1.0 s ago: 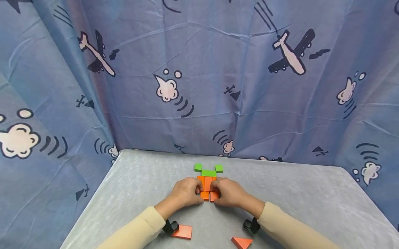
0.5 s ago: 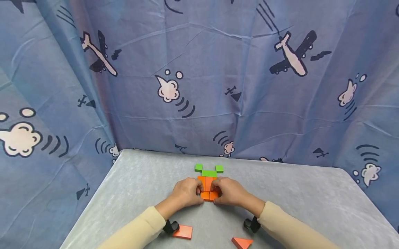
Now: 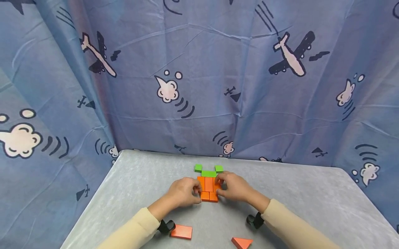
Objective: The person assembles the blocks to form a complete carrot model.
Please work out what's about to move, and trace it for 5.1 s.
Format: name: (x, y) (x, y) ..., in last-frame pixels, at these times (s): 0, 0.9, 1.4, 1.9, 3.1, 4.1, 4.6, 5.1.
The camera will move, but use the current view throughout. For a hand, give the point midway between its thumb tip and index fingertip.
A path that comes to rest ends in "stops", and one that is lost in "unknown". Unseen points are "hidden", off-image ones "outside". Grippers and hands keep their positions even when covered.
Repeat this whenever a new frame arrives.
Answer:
salmon rectangular block: (181, 232) (182, 231) (182, 231) (182, 231) (208, 205) stops
left hand: (207, 197) (185, 230) (181, 231) (182, 231) (209, 206) (209, 205) (209, 205) (234, 229)

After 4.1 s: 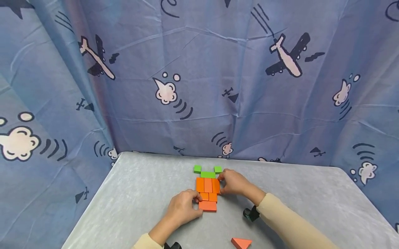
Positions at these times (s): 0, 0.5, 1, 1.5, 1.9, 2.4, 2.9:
salmon triangular block: (241, 243) (241, 243) (241, 243) (242, 243) (242, 243) (224, 226) (208, 213)
left hand: (208, 206) (209, 206) (233, 229) (251, 244) (250, 243) (232, 228) (216, 215)

